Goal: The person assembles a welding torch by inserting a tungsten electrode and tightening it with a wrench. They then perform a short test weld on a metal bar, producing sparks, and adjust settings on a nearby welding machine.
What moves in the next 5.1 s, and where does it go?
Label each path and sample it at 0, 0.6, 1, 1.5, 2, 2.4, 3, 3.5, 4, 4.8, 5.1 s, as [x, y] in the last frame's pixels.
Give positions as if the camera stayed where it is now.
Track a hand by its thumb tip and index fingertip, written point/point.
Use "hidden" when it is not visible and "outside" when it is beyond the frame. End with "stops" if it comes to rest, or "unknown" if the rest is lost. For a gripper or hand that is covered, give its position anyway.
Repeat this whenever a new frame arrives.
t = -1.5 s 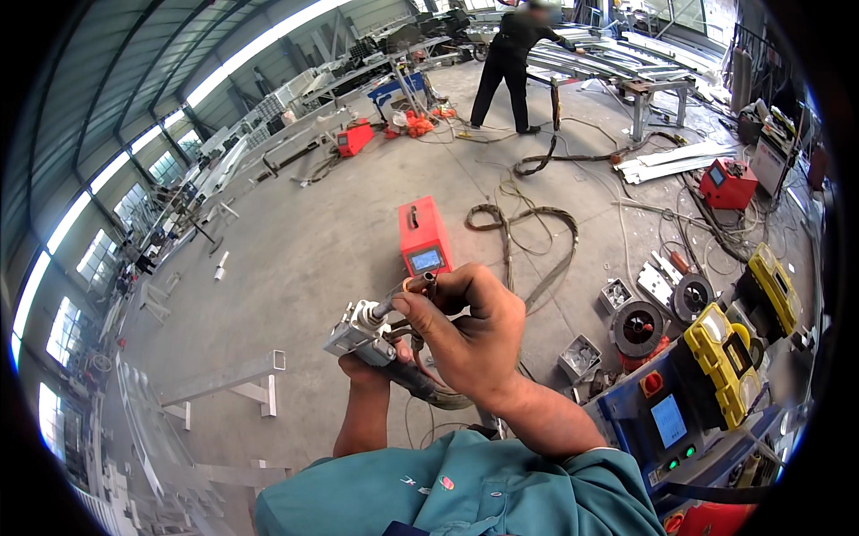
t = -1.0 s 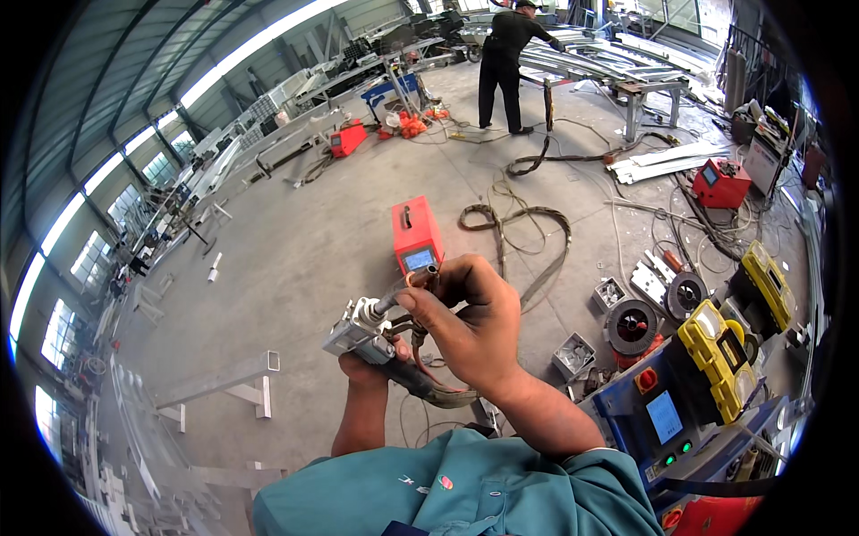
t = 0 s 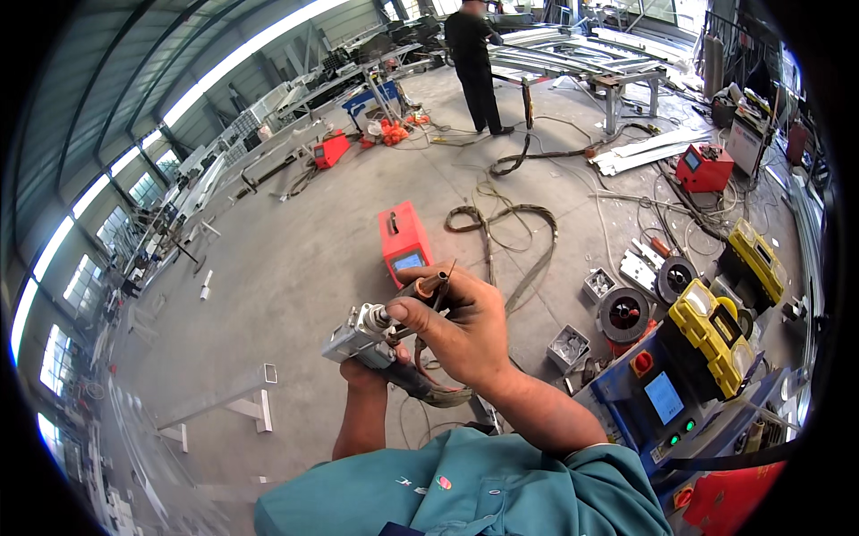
silver welding torch with copper nozzle: [373, 331] [384, 322] [386, 319] [388, 318] [395, 318] [437, 311] [565, 392] [552, 413] [549, 434] [563, 409] [562, 411]
left hand: [332, 358]/[384, 318] [343, 340]/[380, 302] [348, 335]/[386, 297] [353, 348]/[396, 314] [356, 344]/[399, 306] [390, 334]/[429, 305] [566, 412]/[563, 396] [555, 428]/[559, 405] [552, 440]/[559, 419] [569, 421]/[580, 396] [569, 423]/[581, 398]
right hand: [394, 306]/[404, 280] [410, 290]/[425, 271] [411, 288]/[429, 276] [425, 290]/[437, 275] [438, 295]/[429, 265] [510, 333]/[496, 263] [491, 416]/[488, 414] [493, 427]/[484, 425] [486, 426]/[482, 424] [483, 413]/[485, 407] [485, 413]/[487, 407]

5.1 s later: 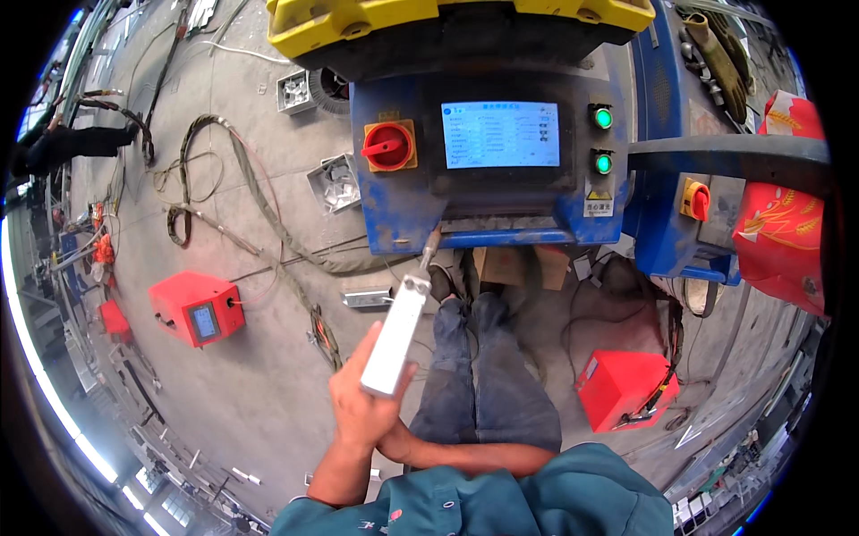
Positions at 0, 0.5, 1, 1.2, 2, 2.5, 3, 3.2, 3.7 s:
silver welding torch with copper nozzle: [400, 322] [356, 329] [363, 332] [365, 333] [334, 260] [340, 253] [343, 252] [343, 255] [340, 260]
left hand: [415, 372]/[381, 328] [377, 370]/[351, 344] [382, 366]/[355, 341] [393, 366]/[362, 332] [374, 273]/[348, 251] [383, 262]/[357, 243] [390, 259]/[358, 238] [388, 260]/[352, 240] [385, 261]/[368, 249]
right hand: [353, 428]/[348, 412] [359, 420]/[359, 402] [361, 418]/[361, 407] [361, 416]/[361, 403] [500, 156]/[522, 129] [490, 156]/[520, 127] [516, 174]/[547, 148] [518, 176]/[542, 154] [526, 173]/[545, 157]

